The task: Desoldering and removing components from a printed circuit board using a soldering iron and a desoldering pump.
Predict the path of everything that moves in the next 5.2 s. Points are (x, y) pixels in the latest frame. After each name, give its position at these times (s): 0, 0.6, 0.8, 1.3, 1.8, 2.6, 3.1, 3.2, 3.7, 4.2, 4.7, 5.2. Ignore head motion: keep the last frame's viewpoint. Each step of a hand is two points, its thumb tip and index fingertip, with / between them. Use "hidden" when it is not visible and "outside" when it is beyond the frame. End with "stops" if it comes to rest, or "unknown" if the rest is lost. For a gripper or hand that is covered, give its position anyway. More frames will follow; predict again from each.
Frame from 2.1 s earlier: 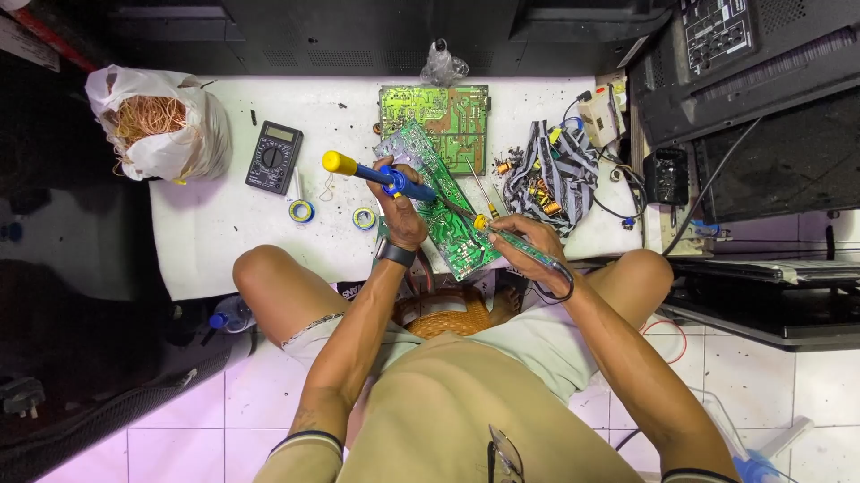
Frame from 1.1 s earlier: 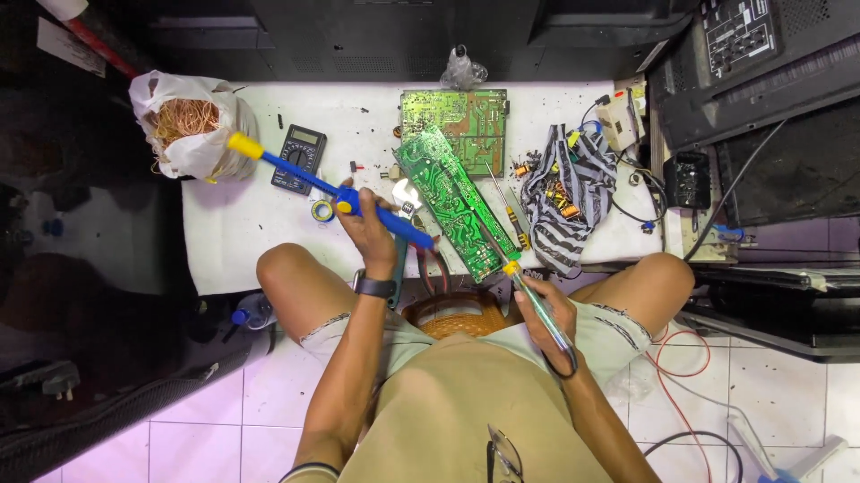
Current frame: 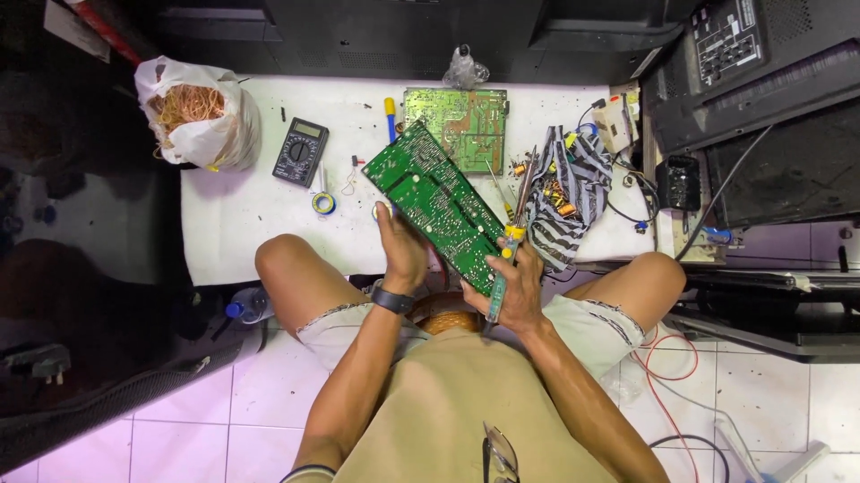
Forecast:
blue and yellow desoldering pump: (392, 131) (392, 131) (392, 131) (392, 131) (392, 131) (392, 131) (392, 131) (392, 131) (392, 131) (404, 188) (424, 182) (427, 177)
soldering iron with yellow collar: (512, 237) (490, 241) (487, 245) (487, 245) (489, 245) (490, 250) (489, 251) (488, 251) (492, 249) (516, 205) (517, 216) (546, 247)
long dark green circuit board: (441, 209) (421, 230) (418, 236) (416, 240) (421, 239) (417, 236) (417, 243) (416, 244) (419, 239) (466, 196) (472, 196) (485, 199)
left hand: (379, 214)/(400, 194) (370, 223)/(410, 204) (371, 223)/(411, 205) (380, 228)/(416, 210) (381, 229)/(414, 213) (379, 233)/(406, 218) (390, 233)/(413, 221) (391, 233)/(414, 221) (395, 232)/(414, 221) (432, 217)/(413, 200) (419, 215)/(395, 187) (401, 215)/(384, 195)
right hand: (464, 282)/(488, 257) (458, 303)/(470, 267) (456, 305)/(466, 270) (462, 306)/(467, 274) (463, 308)/(472, 272) (463, 310)/(470, 275) (463, 313)/(470, 279) (462, 314)/(469, 278) (461, 315)/(473, 274) (485, 258)/(499, 224) (487, 265)/(501, 234) (518, 290)/(528, 268)

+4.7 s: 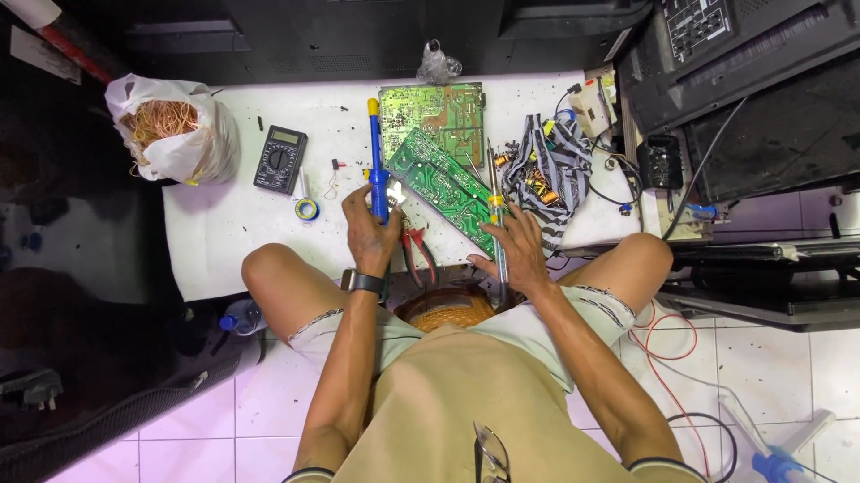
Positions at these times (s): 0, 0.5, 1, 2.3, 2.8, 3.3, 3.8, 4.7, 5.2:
blue and yellow desoldering pump: (378, 176) (370, 178) (439, 284) (480, 329) (473, 316) (408, 226) (402, 187) (422, 196) (426, 183)
soldering iron with yellow collar: (497, 205) (526, 234) (537, 211) (494, 263) (505, 244) (498, 236) (482, 235) (479, 231) (481, 227)
left hand: (399, 212)/(373, 186) (381, 214)/(362, 195) (425, 298)/(434, 280) (523, 382)/(490, 314) (526, 367)/(497, 306) (419, 234)/(416, 223) (428, 176)/(409, 167) (445, 192)/(430, 184) (446, 187)/(431, 180)
right hand: (471, 257)/(482, 225) (502, 279)/(510, 256) (533, 262)/(533, 239) (515, 332)/(508, 297) (508, 300)/(510, 276) (500, 267)/(503, 240) (481, 264)/(485, 236) (477, 263)/(479, 234) (476, 259)/(479, 230)

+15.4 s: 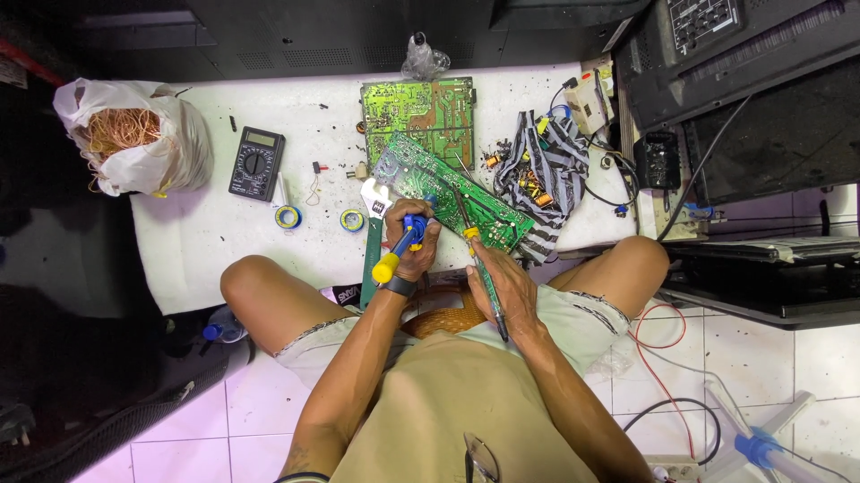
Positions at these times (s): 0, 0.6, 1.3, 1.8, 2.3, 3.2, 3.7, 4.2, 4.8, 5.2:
blue and yellow desoldering pump: (411, 231) (413, 232) (413, 232) (414, 230) (417, 231) (419, 231) (418, 230) (418, 229) (410, 220) (408, 194)
left hand: (436, 222)/(418, 211) (438, 222)/(420, 212) (437, 223)/(420, 212) (439, 219)/(422, 210) (441, 221)/(423, 211) (443, 221)/(425, 211) (442, 221)/(424, 211) (441, 220)/(423, 210) (435, 211)/(421, 200) (432, 185)/(419, 176)

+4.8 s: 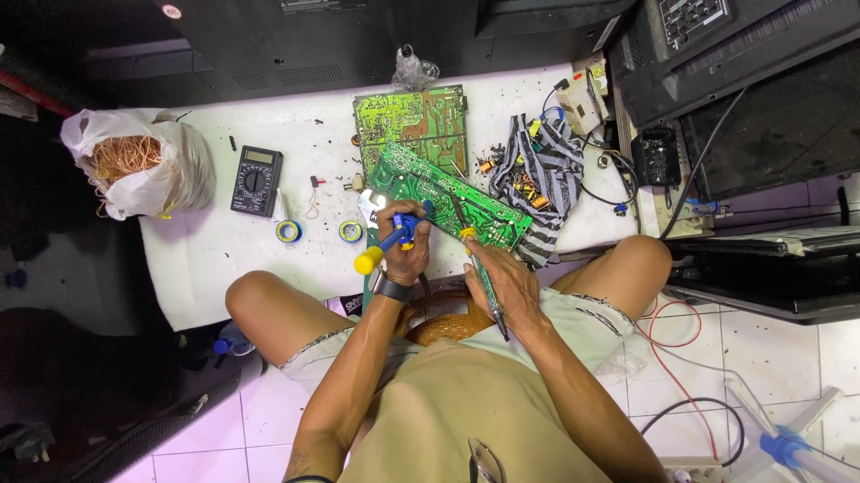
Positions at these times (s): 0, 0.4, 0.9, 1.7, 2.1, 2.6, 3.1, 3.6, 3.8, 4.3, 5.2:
blue and yellow desoldering pump: (400, 231) (398, 204) (403, 158) (422, 146) (430, 181) (323, 194) (335, 201) (317, 174) stops
soldering iron with yellow collar: (468, 236) (471, 234) (470, 233) (473, 235) (478, 266) (503, 222) (490, 207) (503, 257) (501, 263) (487, 259) (483, 270)
long dark green circuit board: (447, 196) (447, 196) (447, 196) (447, 196) (447, 196) (438, 200) (437, 200) (405, 239) (404, 243) (405, 245) (398, 250)
left hand: (426, 221)/(412, 211) (420, 196)/(408, 187) (416, 162)/(408, 139) (432, 155)/(426, 130) (456, 197)/(443, 168) (341, 190)/(294, 191) (358, 224)/(308, 199) (342, 263)/(383, 218) (334, 279)/(377, 227) (338, 281)/(379, 248) (325, 274)/(377, 225)
right hand: (466, 268)/(468, 243) (468, 265)/(468, 238) (468, 264)/(468, 238) (471, 265)/(469, 241) (476, 299)/(474, 272) (472, 270)/(484, 242) (457, 261)/(472, 227) (451, 322)/(475, 290) (452, 327)/(472, 298) (448, 332)/(464, 296) (444, 331)/(456, 305)

